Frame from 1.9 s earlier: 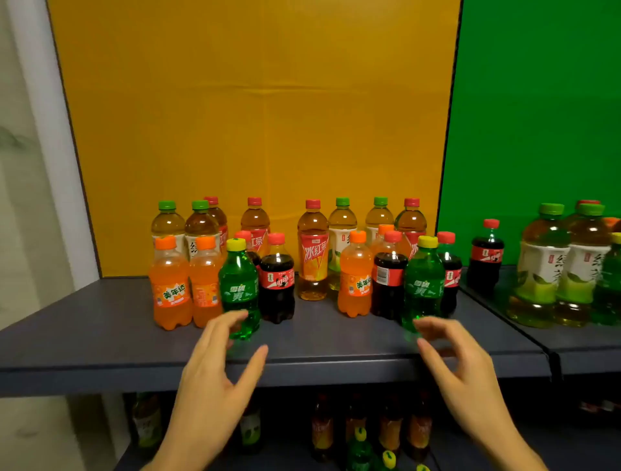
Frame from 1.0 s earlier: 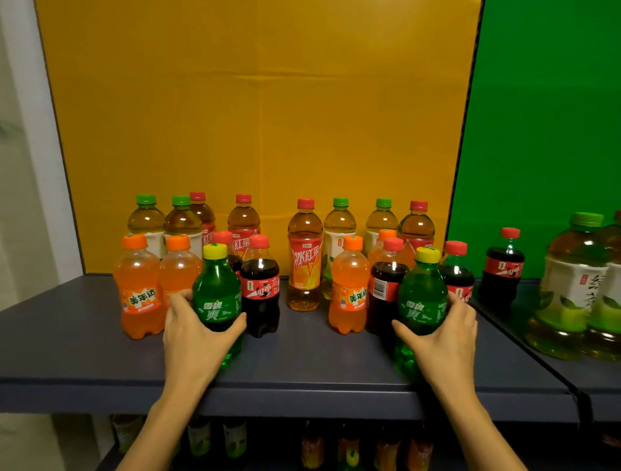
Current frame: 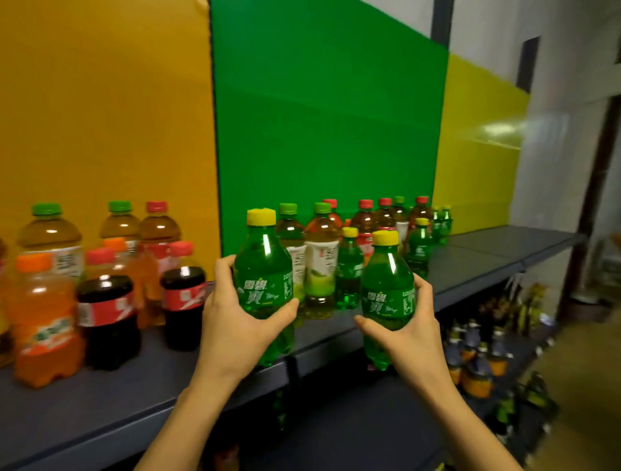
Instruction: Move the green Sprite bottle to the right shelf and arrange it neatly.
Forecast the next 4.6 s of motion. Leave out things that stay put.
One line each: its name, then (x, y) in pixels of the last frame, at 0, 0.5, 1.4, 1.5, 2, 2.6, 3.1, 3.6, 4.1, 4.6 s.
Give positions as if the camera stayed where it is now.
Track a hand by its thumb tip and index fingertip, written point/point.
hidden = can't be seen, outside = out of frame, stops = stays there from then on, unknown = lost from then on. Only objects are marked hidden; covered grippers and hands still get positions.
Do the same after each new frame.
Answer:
green Sprite bottle: (264, 286) (420, 268) (471, 229) (467, 226) (439, 226) (429, 230) stops
green Sprite bottle: (387, 297) (502, 279) (498, 230) (490, 227) (449, 224) (438, 229) (443, 224) stops
left hand: (305, 308)/(259, 258) (441, 284)/(414, 247) (486, 236)/(461, 217) (481, 232)/(457, 214) (449, 231)/(430, 219) (438, 237)/(422, 225) (445, 237)/(430, 223) (450, 238)/(443, 245) (367, 271)/(347, 257) (364, 274)/(341, 261)
right hand: (354, 319)/(395, 271) (472, 291)/(506, 259) (482, 236)/(497, 222) (476, 233)/(488, 219) (449, 231)/(447, 216) (438, 238)/(437, 224) (449, 230)/(452, 215) (454, 236)/(457, 223) (421, 253)/(424, 225) (414, 266)/(409, 244)

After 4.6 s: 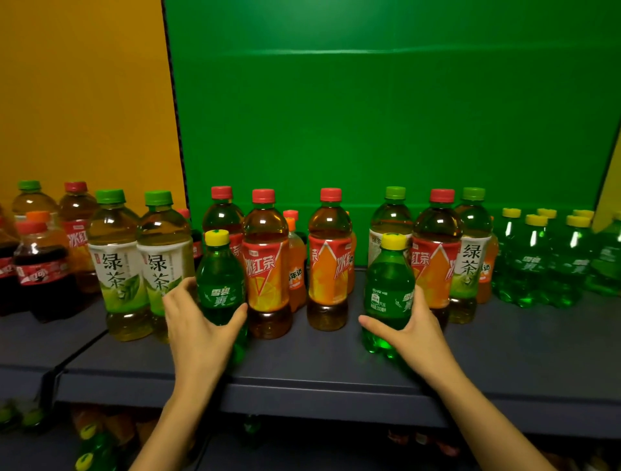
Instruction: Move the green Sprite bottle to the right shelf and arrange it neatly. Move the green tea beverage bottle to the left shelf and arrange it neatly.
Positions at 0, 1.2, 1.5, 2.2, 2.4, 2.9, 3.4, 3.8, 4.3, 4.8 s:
green Sprite bottle: (221, 294) (562, 268) outside outside outside outside (614, 263) stops
green Sprite bottle: (389, 295) outside outside outside outside outside outside stops
green tea bottle: (388, 233) (388, 233) (388, 233) (388, 233) (388, 233) (388, 233) (388, 233) (388, 233) (388, 233) (387, 253)
left hand: (245, 306)/(198, 277) (619, 288)/(550, 241) outside outside/(603, 235) outside outside/(620, 204) outside (523, 251)/(503, 246) (417, 266)/(387, 230) (408, 250)/(385, 243)
right hand: (357, 319)/(385, 278) outside outside outside outside outside outside (602, 266)/(613, 243) (474, 264)/(487, 228) (455, 254)/(458, 244)

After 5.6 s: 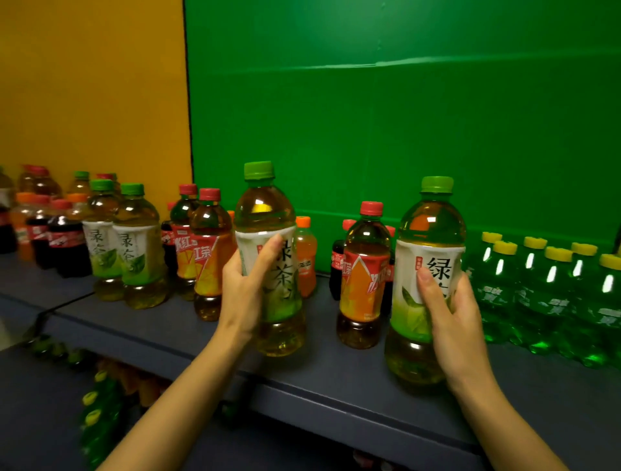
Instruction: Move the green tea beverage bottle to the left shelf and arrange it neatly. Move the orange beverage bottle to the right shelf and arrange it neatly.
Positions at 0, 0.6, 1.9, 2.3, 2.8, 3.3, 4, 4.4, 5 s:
green tea bottle: (269, 260) outside outside outside outside outside outside stops
green tea bottle: (427, 282) (176, 277) outside outside outside outside outside stops
left hand: (282, 246)/(282, 231) outside outside outside outside outside outside outside outside
right hand: (418, 271)/(418, 255) (156, 264)/(177, 249) outside outside outside outside outside outside outside

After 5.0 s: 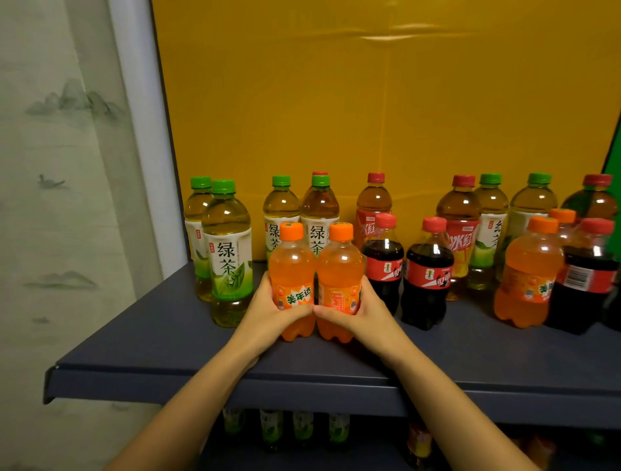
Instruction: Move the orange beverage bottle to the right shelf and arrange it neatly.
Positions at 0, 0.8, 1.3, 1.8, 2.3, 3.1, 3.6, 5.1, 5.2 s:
orange soda bottle: (292, 282) (398, 274) (570, 286) outside outside outside outside outside outside
orange soda bottle: (340, 283) (494, 285) outside outside outside outside outside outside outside
left hand: (315, 302)/(296, 264) (443, 297)/(420, 263) outside/(604, 271) outside outside outside outside outside outside
right hand: (310, 311)/(333, 268) (470, 302)/(493, 264) outside outside outside outside outside outside outside

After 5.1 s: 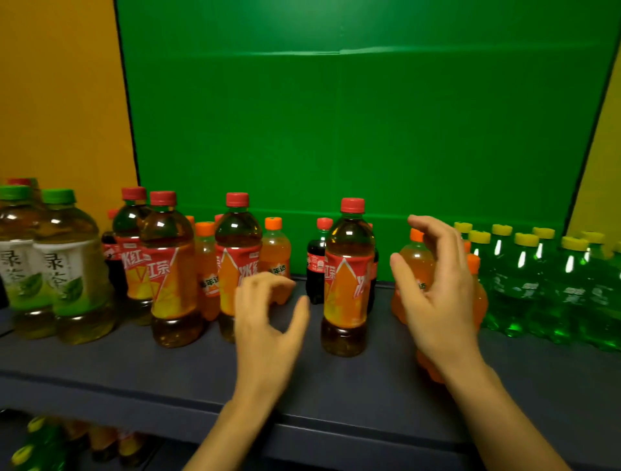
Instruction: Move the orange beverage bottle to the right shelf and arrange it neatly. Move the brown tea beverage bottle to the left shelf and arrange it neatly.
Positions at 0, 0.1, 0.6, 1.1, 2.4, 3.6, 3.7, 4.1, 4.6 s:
red-label iced tea bottle: (239, 264) (239, 264) (239, 265) (247, 283) outside outside outside outside outside
red-label iced tea bottle: (348, 277) (348, 277) (347, 277) (341, 290) outside outside outside outside outside
left hand: (307, 297)/(297, 282) (272, 287)/(241, 258) (279, 275)/(227, 242) (276, 294)/(249, 256) outside outside outside outside outside
right hand: (394, 252)/(405, 217) (365, 256)/(389, 215) (318, 292)/(338, 260) (308, 300)/(329, 274) outside outside outside outside outside

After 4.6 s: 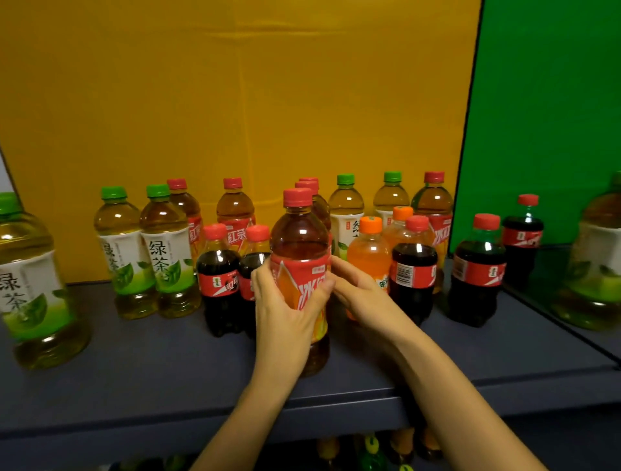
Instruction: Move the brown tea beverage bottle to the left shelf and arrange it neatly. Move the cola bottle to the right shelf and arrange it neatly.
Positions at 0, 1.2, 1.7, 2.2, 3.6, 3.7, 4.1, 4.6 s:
small cola bottle: (413, 270) (413, 270) (447, 276) (447, 288) outside outside outside outside
small cola bottle: (478, 270) (480, 271) (501, 276) (530, 278) outside outside outside outside
left hand: (335, 281)/(286, 246) (446, 283)/(400, 232) (476, 291)/(437, 232) (484, 287)/(446, 252) outside outside outside outside
right hand: (320, 274)/(312, 251) (458, 293)/(469, 248) (482, 302)/(479, 258) (495, 294)/(506, 254) outside outside outside outside

